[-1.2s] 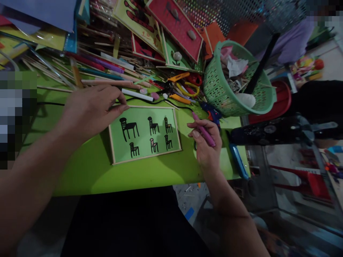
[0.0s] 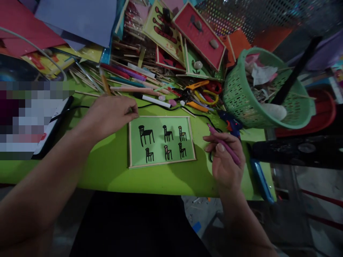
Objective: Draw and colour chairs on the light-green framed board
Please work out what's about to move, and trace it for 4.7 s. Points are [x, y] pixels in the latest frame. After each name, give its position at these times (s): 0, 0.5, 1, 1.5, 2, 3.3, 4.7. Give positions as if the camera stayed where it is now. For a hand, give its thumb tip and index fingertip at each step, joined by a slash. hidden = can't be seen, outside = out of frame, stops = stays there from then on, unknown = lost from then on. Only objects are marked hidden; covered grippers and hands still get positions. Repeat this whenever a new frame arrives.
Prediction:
pink-purple marker pen: [225, 146] [225, 145] [228, 143] [220, 143] [193, 131] [189, 143] [125, 75]
right hand: [216, 144]/[217, 137] [216, 143]/[216, 136] [225, 144]/[220, 136] [217, 140]/[214, 136] [195, 127]/[193, 128] [188, 150]/[186, 146] [171, 103]/[169, 102]

